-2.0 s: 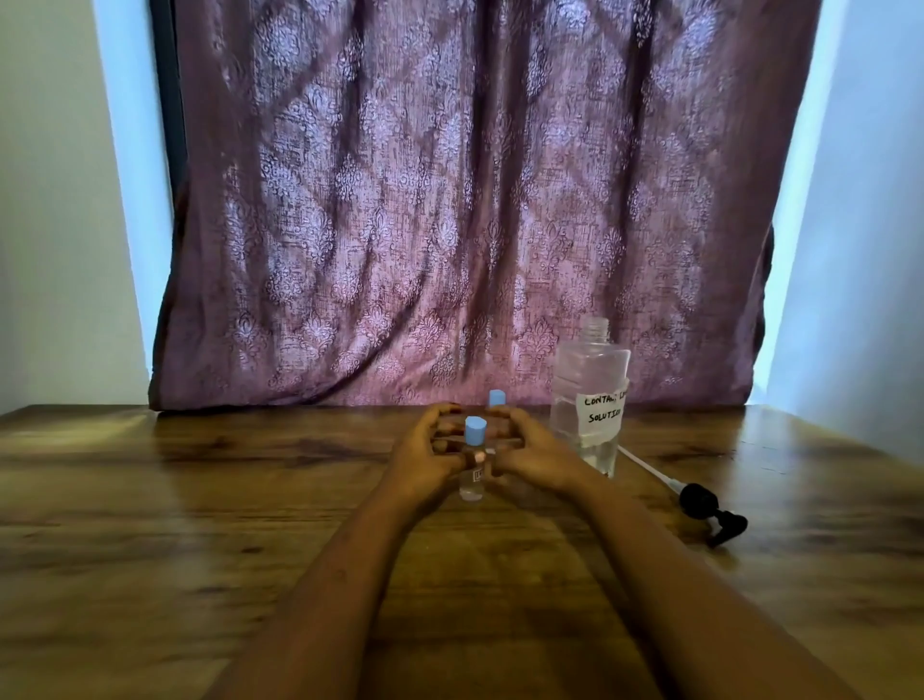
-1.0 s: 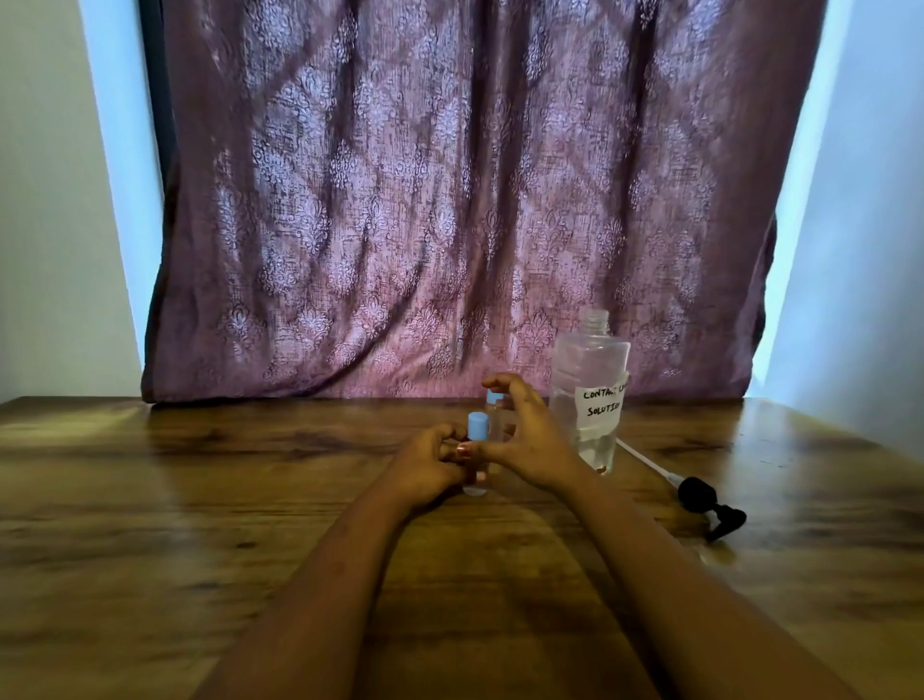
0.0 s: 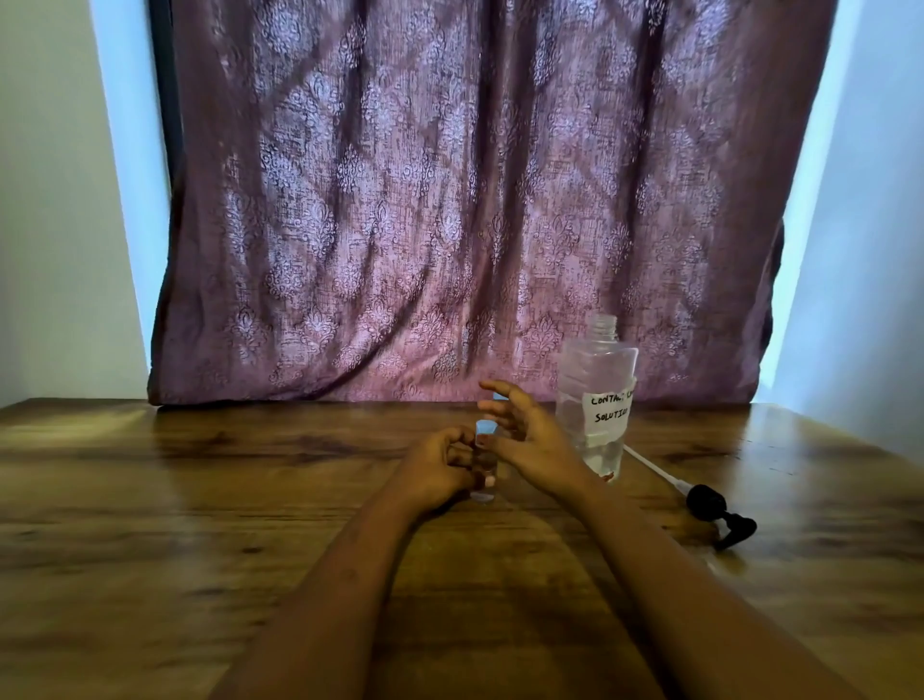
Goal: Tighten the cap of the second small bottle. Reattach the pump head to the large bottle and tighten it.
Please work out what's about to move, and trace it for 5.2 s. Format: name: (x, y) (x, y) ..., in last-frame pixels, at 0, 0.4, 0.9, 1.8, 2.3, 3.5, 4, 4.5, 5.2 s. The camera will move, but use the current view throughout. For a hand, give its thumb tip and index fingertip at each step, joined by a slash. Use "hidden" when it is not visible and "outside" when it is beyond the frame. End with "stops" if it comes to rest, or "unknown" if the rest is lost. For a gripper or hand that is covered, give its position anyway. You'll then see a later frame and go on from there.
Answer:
small clear bottle with blue cap: (484, 460) (490, 460) (490, 457) (457, 424) (443, 420) stops
black pump head with white tube: (700, 499) (700, 499) (700, 499) (700, 499) (700, 499) (642, 471) (803, 289) (776, 173) (611, 298)
large clear labeled solution bottle: (596, 400) (596, 400) (596, 400) (596, 400) (596, 400) (578, 402) (572, 399) (580, 404) (598, 410)
left hand: (487, 488)/(491, 452) (486, 489)/(495, 453) (493, 477)/(499, 459) (408, 445)/(413, 416) (423, 436)/(424, 423) (600, 437)/(550, 401) (585, 439)/(550, 400) (587, 446)/(555, 405) (611, 455)/(577, 405)
right hand: (475, 435)/(477, 383) (468, 429)/(479, 396) (478, 441)/(482, 419) (448, 419)/(457, 426) (441, 430)/(445, 436) (655, 449)/(624, 436) (718, 286)/(687, 287) (706, 207)/(677, 230) (620, 297)/(626, 275)

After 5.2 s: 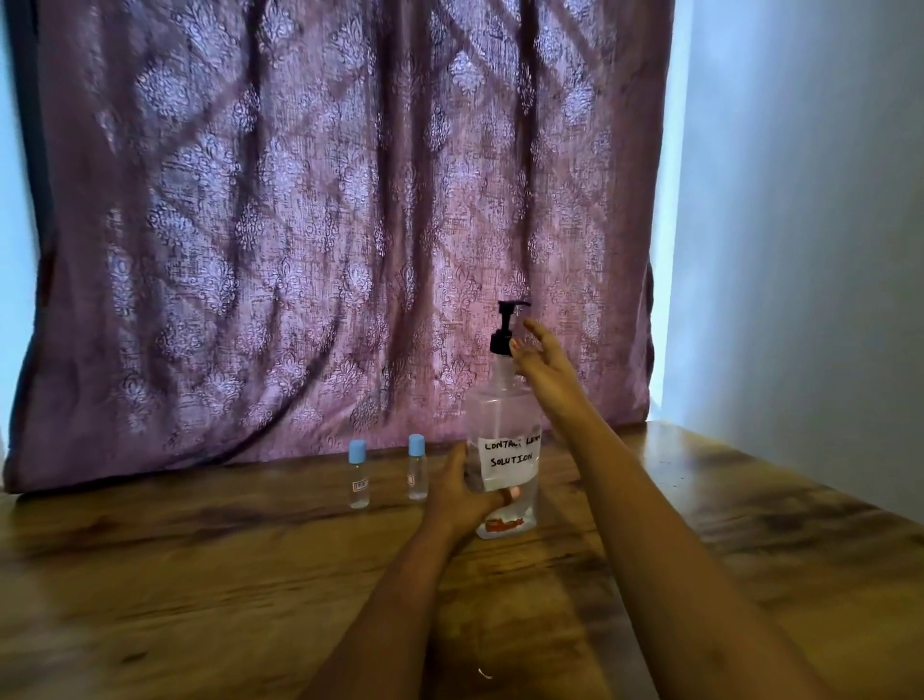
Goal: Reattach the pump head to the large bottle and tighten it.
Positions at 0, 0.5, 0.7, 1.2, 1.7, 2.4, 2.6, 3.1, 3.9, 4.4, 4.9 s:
black pump head with white tube: (502, 348) (511, 363) (510, 365) (510, 367) (517, 369) (520, 371) (517, 370) (517, 369) (526, 376) (520, 374) (513, 370)
right hand: (512, 345)/(518, 323) (490, 355)/(506, 347) (484, 359)/(507, 348) (477, 368)/(516, 342) (490, 360)/(509, 356) (496, 363)/(516, 361) (493, 363)/(517, 353) (496, 360)/(507, 355) (493, 361)/(511, 364) (494, 367)/(513, 362) (497, 364)/(499, 361)

